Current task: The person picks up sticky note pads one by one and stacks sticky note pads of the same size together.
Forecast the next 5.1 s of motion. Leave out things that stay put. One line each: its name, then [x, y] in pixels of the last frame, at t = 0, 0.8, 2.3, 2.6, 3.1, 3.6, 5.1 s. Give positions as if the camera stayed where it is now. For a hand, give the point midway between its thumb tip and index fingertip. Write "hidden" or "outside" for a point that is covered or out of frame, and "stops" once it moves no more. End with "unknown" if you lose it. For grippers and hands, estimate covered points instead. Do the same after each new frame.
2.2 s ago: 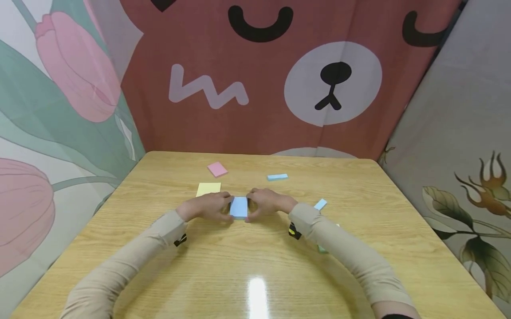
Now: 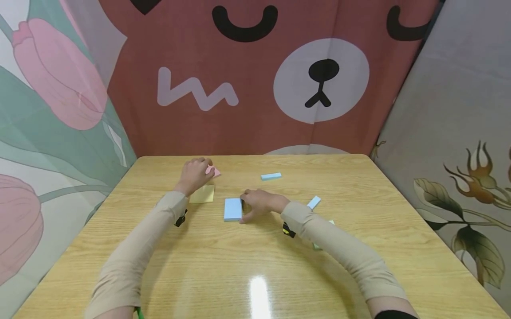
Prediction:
left hand: [214, 167] [207, 166] [211, 179] [212, 178] stops

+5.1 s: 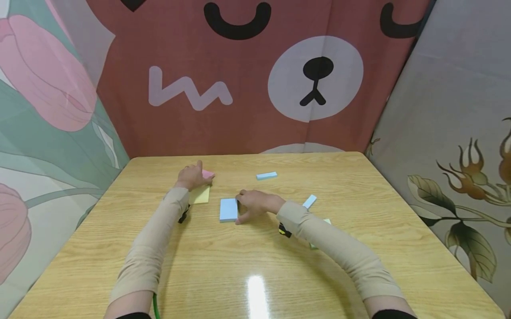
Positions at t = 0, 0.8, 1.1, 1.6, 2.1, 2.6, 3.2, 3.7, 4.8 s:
pink sticky note pad: [205, 174] [205, 172] [206, 172] [206, 174] [207, 177] [209, 179] [212, 183] [216, 188] [222, 198]
left hand: [209, 175] [208, 173] [210, 174] [211, 175] [210, 180] [211, 183] [214, 187] [219, 192] [223, 203]

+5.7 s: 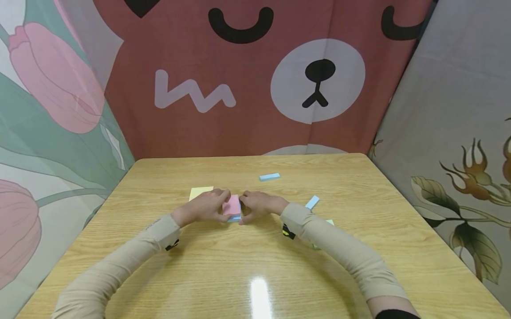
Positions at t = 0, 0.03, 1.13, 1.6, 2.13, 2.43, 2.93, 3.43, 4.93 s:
right hand: [240, 212] [240, 212] [241, 214] [241, 214] [240, 214] [240, 214] [240, 215] [240, 214] [253, 213]

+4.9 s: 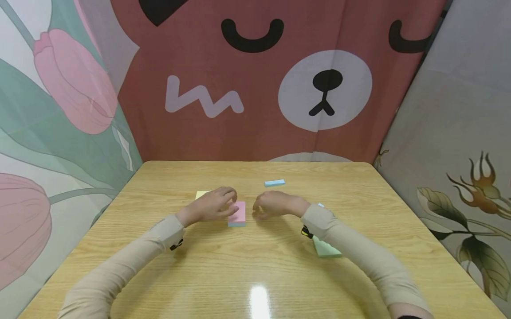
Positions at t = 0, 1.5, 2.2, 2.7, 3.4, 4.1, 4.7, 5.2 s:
left hand: [238, 206] [219, 198] [217, 200] [215, 200] [211, 198] stops
right hand: [258, 218] [284, 227] [294, 235] [303, 239] [315, 243] [322, 246] stops

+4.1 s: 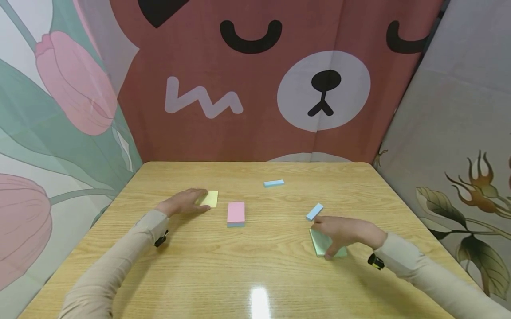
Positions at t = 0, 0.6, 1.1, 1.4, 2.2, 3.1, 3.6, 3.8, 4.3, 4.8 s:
green square sticky note pad: [328, 242] [328, 242] [328, 242] [328, 241] [327, 241] [321, 236] [315, 233] [311, 231] [306, 230] [303, 228]
right hand: [321, 246] [320, 245] [319, 245] [319, 245] [319, 244] [313, 237] [306, 234] [303, 232] [298, 231] [296, 229]

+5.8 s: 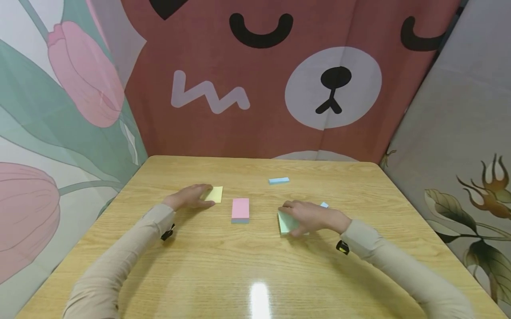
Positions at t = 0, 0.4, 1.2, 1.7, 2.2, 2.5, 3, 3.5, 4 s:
green square sticky note pad: [293, 222] [288, 218] [274, 214] [269, 213] stops
right hand: [287, 222] [281, 219] [267, 214] [262, 214] [261, 214] [261, 214] [266, 212] [275, 213] [279, 213]

